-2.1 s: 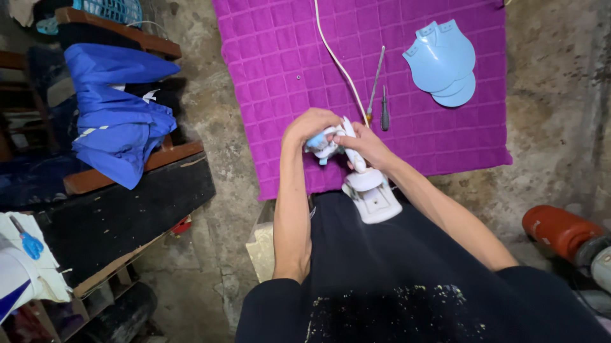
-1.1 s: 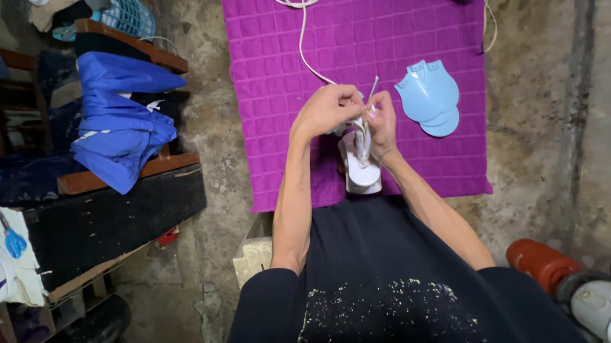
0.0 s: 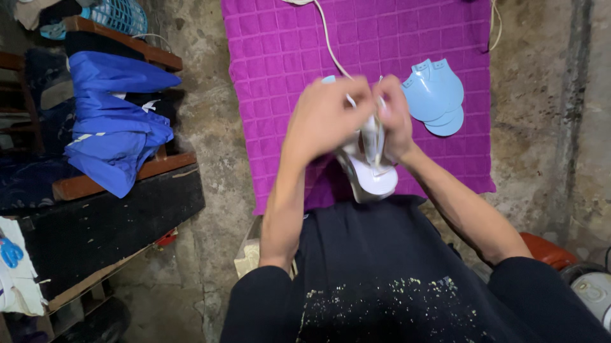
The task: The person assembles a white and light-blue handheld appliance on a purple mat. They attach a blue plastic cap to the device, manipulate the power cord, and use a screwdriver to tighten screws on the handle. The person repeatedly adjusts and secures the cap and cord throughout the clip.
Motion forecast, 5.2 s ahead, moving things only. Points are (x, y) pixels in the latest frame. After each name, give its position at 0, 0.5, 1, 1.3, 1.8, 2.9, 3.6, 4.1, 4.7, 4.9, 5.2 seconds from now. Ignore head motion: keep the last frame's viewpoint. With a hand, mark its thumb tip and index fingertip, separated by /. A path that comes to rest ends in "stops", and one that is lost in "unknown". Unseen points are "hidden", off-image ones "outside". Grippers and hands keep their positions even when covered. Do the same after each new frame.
white and light-blue clip fan with cord: (368, 148) (382, 123) (379, 119) (369, 147) (355, 122) (344, 136) (339, 157) (370, 160) (376, 138) (371, 142) (373, 150)
left hand: (367, 108)/(361, 106) (358, 100)/(357, 110) (362, 86)/(359, 105) (368, 106)/(360, 109) (370, 74)/(356, 91) (370, 99)/(342, 101) (349, 99)/(329, 109) (366, 148)/(361, 125) (371, 134)/(369, 116) (358, 140)/(362, 120) (357, 144)/(362, 127)
right hand: (383, 109)/(374, 106) (360, 111)/(350, 108) (364, 100)/(357, 106) (370, 98)/(367, 104) (362, 94)/(361, 77) (344, 148)/(347, 132) (345, 161)/(342, 150) (372, 136)/(362, 125) (367, 133)/(375, 130) (368, 136)/(370, 130) (399, 106)/(390, 107)

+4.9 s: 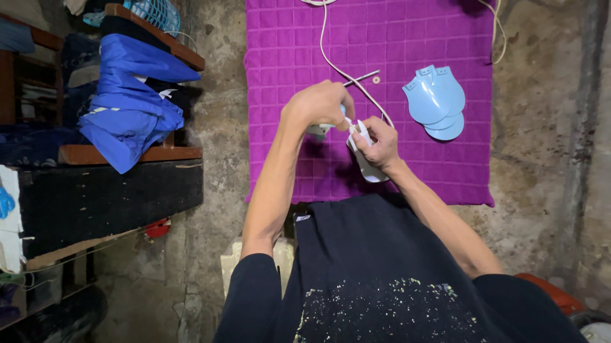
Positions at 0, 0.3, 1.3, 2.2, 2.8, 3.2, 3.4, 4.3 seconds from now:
white and light-blue clip fan with cord: (357, 137) (356, 142) (344, 149) (334, 152) (328, 149) (338, 146) (340, 147) (348, 141)
left hand: (343, 130)/(350, 114) (342, 133)/(349, 121) (337, 153)/(338, 113) (313, 128)/(312, 142) (316, 117)/(318, 137) (334, 100)/(338, 108) (336, 90)/(333, 123) (321, 143)/(342, 150)
right hand: (356, 133)/(359, 129) (386, 109)/(379, 110) (371, 87)/(372, 86) (314, 124)/(313, 117) (322, 118)/(324, 119) (338, 130)/(339, 131) (342, 133)/(340, 136) (341, 145)/(349, 138)

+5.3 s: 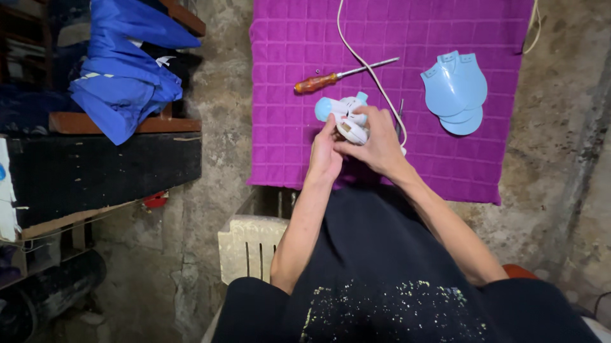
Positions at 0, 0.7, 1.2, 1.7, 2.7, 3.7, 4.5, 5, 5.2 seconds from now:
white and light-blue clip fan with cord: (350, 124) (401, 155) (410, 123) (387, 153) (397, 110) (400, 93) (367, 111) (357, 99) (358, 94)
left hand: (329, 117)/(345, 117) (357, 116)/(365, 115) (368, 107)/(373, 108) (354, 96)/(366, 106) (364, 80)/(379, 73) (373, 72)/(386, 68) (361, 59)/(373, 77) (361, 92)/(364, 94) (364, 105)/(367, 97)
right hand: (340, 146)/(356, 118) (359, 149)/(387, 144) (377, 109)/(387, 128) (364, 125)/(381, 142) (374, 79)/(371, 96) (380, 90)/(373, 83) (361, 120)/(364, 118) (356, 131)/(360, 120) (357, 130)/(361, 109)

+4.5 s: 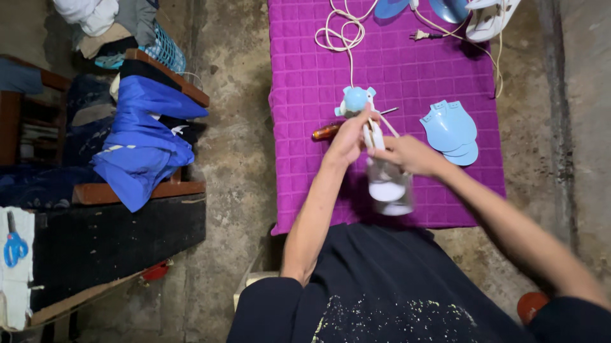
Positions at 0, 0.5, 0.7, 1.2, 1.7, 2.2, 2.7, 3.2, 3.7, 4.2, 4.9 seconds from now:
white and light-blue clip fan with cord: (376, 145) (368, 135) (368, 131) (367, 127) (367, 126) (372, 122) (373, 116) stops
left hand: (366, 104)/(377, 117) (373, 128)/(374, 130) (376, 138)/(376, 132) (383, 144)/(389, 136) (381, 135)/(387, 134) (386, 148)/(385, 126) (390, 145)/(389, 124) (403, 141)/(394, 124) (394, 139)/(399, 123) (391, 136)/(400, 125) (381, 129)/(392, 125)
right hand: (373, 152)/(374, 152) (370, 162)/(371, 153) (371, 161)/(372, 143) (390, 155)/(387, 144) (391, 152)/(391, 142) (411, 131)/(392, 124) (384, 114)/(389, 103) (400, 114)/(400, 104) (401, 110)/(400, 102) (397, 113)/(399, 105) (385, 109)/(404, 119)

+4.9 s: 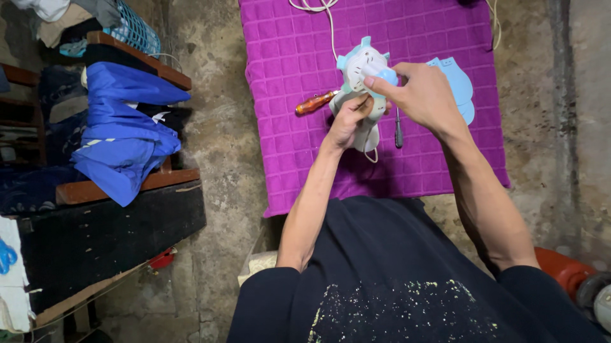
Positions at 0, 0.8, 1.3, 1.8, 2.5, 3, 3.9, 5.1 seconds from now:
white and light-blue clip fan with cord: (365, 91) (356, 120) (360, 119) (366, 118) (365, 118) (370, 118) (375, 123) (374, 100)
left hand: (370, 101)/(383, 95) (341, 110)/(358, 106) (344, 106)/(361, 103) (353, 101)/(369, 98) (356, 100)/(369, 97) (360, 98)/(371, 93) (368, 127)/(362, 102) (350, 109)/(351, 92)
right hand: (371, 80)/(394, 89) (381, 105)/(377, 98) (376, 102)/(374, 95) (380, 96)/(378, 89) (369, 102)/(378, 86) (371, 102)/(384, 79) (375, 96)/(371, 105) (397, 86)/(391, 86)

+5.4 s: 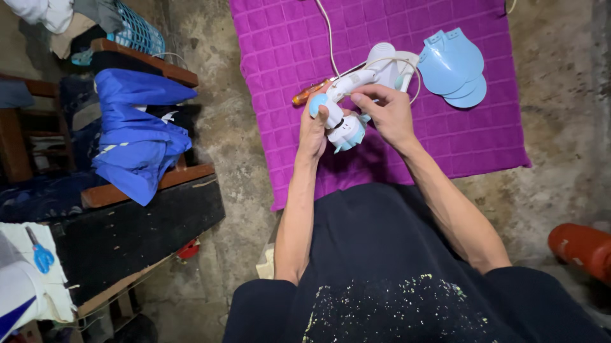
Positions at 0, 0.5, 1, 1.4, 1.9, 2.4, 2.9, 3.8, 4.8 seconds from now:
white and light-blue clip fan with cord: (355, 91) (362, 92) (361, 92) (362, 92) (364, 92) (365, 92) (369, 94) stops
left hand: (321, 111)/(331, 86) (345, 120)/(334, 92) (358, 127)/(339, 99) (357, 125)/(344, 99) (363, 130)/(345, 97) (355, 124)/(349, 102) (379, 136)/(357, 107) (361, 128)/(361, 109) (363, 131)/(360, 108)
right hand: (356, 98)/(353, 93) (349, 104)/(348, 100) (360, 109)/(357, 103) (362, 110)/(360, 103) (364, 112)/(362, 105) (371, 113)/(370, 107) (383, 118)/(381, 114) (385, 117)/(384, 113) (382, 123)/(385, 118)

